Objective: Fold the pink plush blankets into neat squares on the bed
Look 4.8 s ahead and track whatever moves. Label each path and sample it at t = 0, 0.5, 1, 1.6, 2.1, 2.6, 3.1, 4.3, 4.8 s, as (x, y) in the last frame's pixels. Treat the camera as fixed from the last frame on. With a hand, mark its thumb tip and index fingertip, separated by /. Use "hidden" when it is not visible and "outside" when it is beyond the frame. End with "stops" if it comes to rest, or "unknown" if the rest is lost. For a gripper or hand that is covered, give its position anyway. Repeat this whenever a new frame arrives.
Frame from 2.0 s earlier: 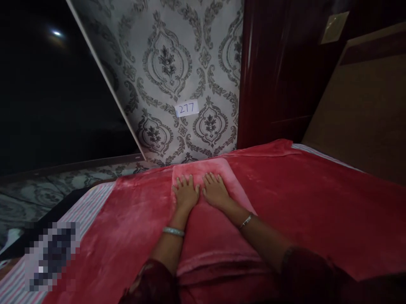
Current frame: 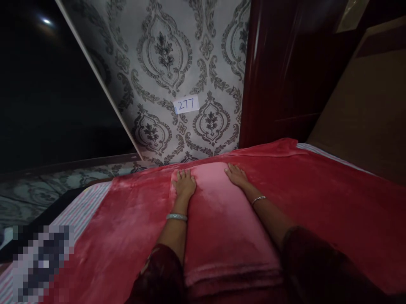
left hand: (192, 177)/(189, 170) (193, 184)/(191, 175) (203, 233)/(200, 212) (203, 233)/(198, 211) (208, 255)/(206, 230) (208, 258)/(207, 231) (182, 218)/(181, 200) (190, 183)/(186, 174) (192, 186)/(187, 177)
right hand: (227, 169)/(229, 164) (206, 207)/(204, 189) (232, 223)/(228, 202) (255, 222)/(247, 201) (238, 263)/(231, 230) (271, 235)/(259, 216) (184, 203)/(178, 192) (195, 179)/(191, 172) (212, 173)/(213, 166)

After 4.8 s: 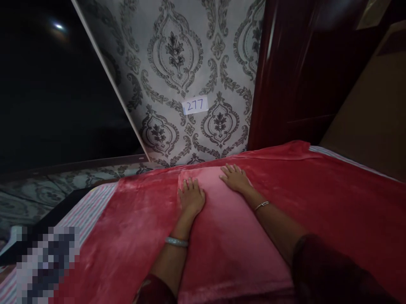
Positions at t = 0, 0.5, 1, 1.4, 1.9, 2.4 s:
left hand: (201, 189)/(196, 180) (201, 189)/(196, 179) (204, 227)/(202, 206) (206, 234)/(203, 213) (206, 233)/(202, 212) (211, 272)/(207, 242)
right hand: (221, 176)/(222, 168) (251, 176)/(248, 173) (207, 226)/(200, 206) (243, 234)/(238, 209) (284, 237)/(272, 213) (217, 267)/(206, 237)

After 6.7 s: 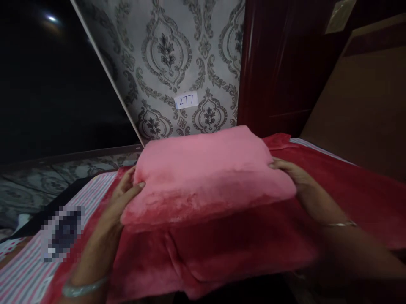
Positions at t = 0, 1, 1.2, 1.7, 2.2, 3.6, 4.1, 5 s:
folded pink plush blanket: (206, 176) (194, 183) (194, 185) (200, 183) (196, 187) (192, 193) (189, 207) (201, 206)
left hand: (152, 181)/(144, 167) (238, 200)/(247, 185) (230, 183)/(236, 172) (215, 161)/(215, 154) (225, 180)/(229, 168) (154, 206)/(143, 198) (139, 211)/(141, 210) (155, 177)/(156, 179)

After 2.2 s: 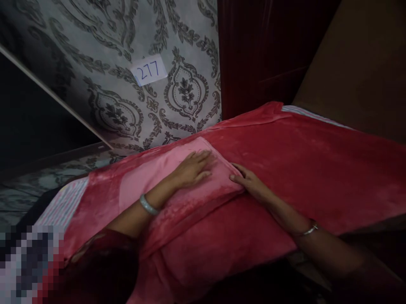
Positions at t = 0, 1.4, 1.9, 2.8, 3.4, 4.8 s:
folded pink plush blanket: (178, 187) (173, 196) (171, 214) (188, 205) (190, 206) (172, 211)
left hand: (210, 174)/(214, 157) (126, 223)/(116, 211) (108, 233)/(116, 226) (128, 183)/(132, 183) (133, 183)/(129, 184) (116, 207)/(119, 211)
right hand: (229, 176)/(223, 164) (219, 173)/(218, 161) (231, 188)/(226, 174) (202, 152)/(207, 156) (204, 151)/(207, 153) (212, 161)/(221, 165)

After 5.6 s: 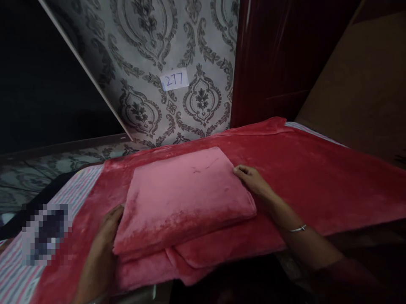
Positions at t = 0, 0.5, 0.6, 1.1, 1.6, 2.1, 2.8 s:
folded pink plush blanket: (183, 198) (184, 196) (183, 195) (187, 193) (191, 196) (190, 186) (192, 195)
right hand: (231, 171)/(235, 177) (247, 212)/(251, 210) (251, 208)/(256, 210) (253, 210)/(253, 199) (253, 212)/(244, 196) (225, 139)/(223, 134) (203, 165)/(199, 158)

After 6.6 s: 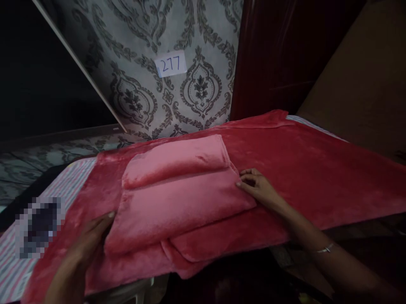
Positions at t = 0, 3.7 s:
right hand: (235, 183)/(238, 185) (259, 197)/(257, 196)

